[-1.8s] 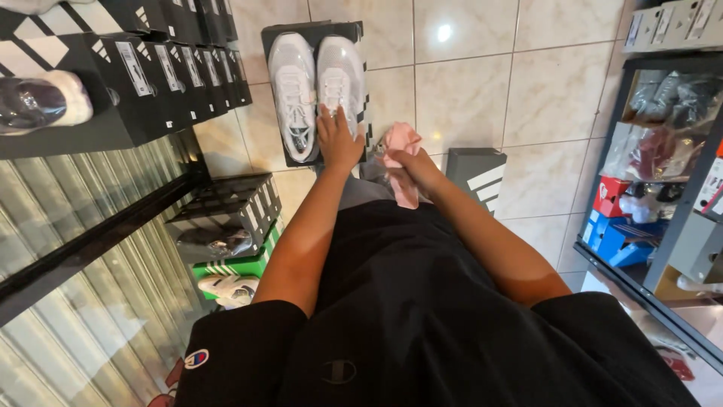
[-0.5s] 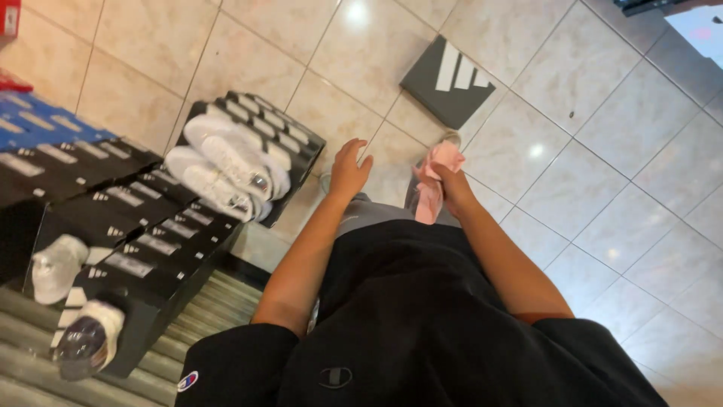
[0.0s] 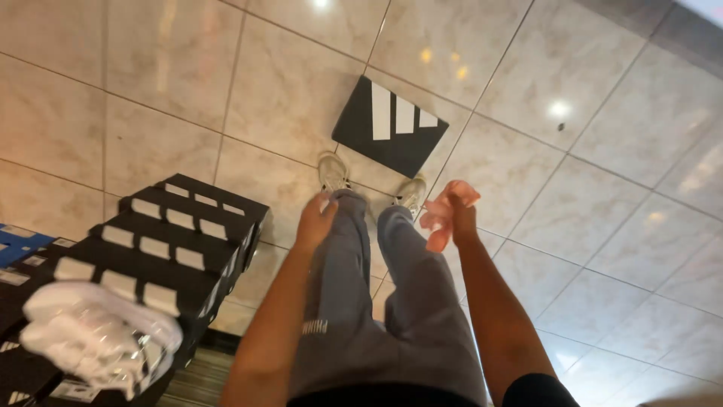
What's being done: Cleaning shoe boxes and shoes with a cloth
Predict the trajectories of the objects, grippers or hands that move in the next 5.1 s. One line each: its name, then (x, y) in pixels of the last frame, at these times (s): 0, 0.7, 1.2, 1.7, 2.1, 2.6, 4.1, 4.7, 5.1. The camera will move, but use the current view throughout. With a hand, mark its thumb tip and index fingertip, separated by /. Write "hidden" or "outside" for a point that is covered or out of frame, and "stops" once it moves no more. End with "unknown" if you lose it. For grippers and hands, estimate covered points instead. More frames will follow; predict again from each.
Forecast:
pink cloth: (445, 211) (441, 168) (547, 404) outside outside outside outside outside outside
black shoe box with white stripes: (390, 125) (401, 122) (366, 376) outside outside outside outside outside outside
left hand: (338, 200)/(330, 192) (358, 125)/(347, 113) outside/(230, 369) outside outside outside outside outside outside
right hand: (447, 186)/(449, 192) (434, 152)/(438, 154) (491, 371)/(495, 345) outside outside outside outside outside outside

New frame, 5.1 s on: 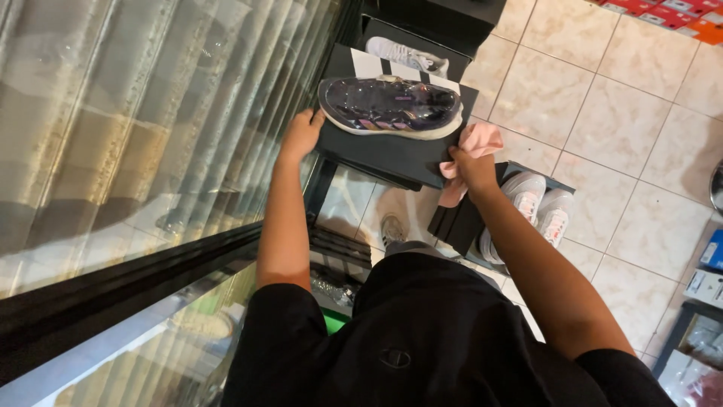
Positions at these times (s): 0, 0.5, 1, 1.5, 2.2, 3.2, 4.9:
pink cloth: (471, 155) (461, 165) (465, 140) (498, 169) (627, 323) (647, 267) outside
dark purple sneaker in plastic wrap: (390, 107) (390, 107) (387, 109) (385, 119) (417, 130) stops
white sneaker in plastic wrap: (552, 220) (552, 220) (552, 220) (552, 220) (552, 220) (562, 224) outside
left hand: (323, 110)/(320, 118) (316, 103)/(317, 99) (331, 92)/(318, 74) (347, 108)/(337, 89) (546, 267)/(540, 252) (559, 261)/(533, 238) outside/(716, 269)
right hand: (450, 151)/(464, 144) (438, 159)/(454, 153) (443, 143)/(458, 126) (474, 172)/(488, 157) (637, 315)/(634, 304) (643, 261)/(636, 255) outside

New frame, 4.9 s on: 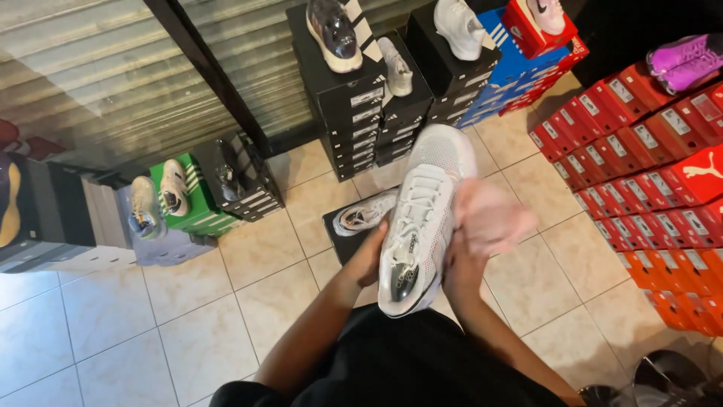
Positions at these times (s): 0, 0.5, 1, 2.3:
pink cloth: (493, 217) (453, 203) (396, 241) (371, 235)
white sneaker in plastic wrap: (424, 218) (404, 225) (375, 224) (329, 152)
left hand: (389, 219)/(409, 207) (369, 233)/(374, 198) (370, 251)/(351, 200) (345, 199)/(298, 170)
right hand: (473, 227)/(469, 251) (447, 215)/(449, 203) (399, 246)/(395, 202) (368, 260)/(358, 218)

